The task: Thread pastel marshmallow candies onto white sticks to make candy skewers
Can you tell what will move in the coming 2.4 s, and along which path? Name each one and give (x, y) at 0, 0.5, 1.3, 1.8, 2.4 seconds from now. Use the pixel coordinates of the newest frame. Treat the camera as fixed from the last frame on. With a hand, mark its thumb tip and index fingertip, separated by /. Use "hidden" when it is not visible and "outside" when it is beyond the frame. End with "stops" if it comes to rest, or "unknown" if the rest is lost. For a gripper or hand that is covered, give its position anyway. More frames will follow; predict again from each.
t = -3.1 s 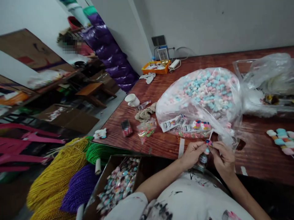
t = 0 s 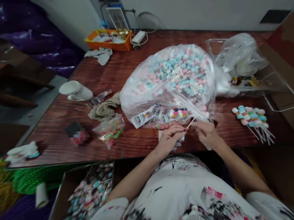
wrapped marshmallow skewer on white stick: (180, 137) (190, 138) (185, 140) (184, 140) (188, 145)
gold twist tie: (190, 128) (196, 130) (185, 132) (184, 131) (189, 136)
left hand: (186, 133)/(186, 133) (194, 136)/(195, 138) (189, 134)/(191, 134) (189, 134)/(186, 140) (192, 143)/(187, 148)
right hand: (198, 128)/(190, 126) (194, 138)/(194, 124) (192, 138)/(184, 134) (189, 139)/(191, 124) (190, 145)/(194, 146)

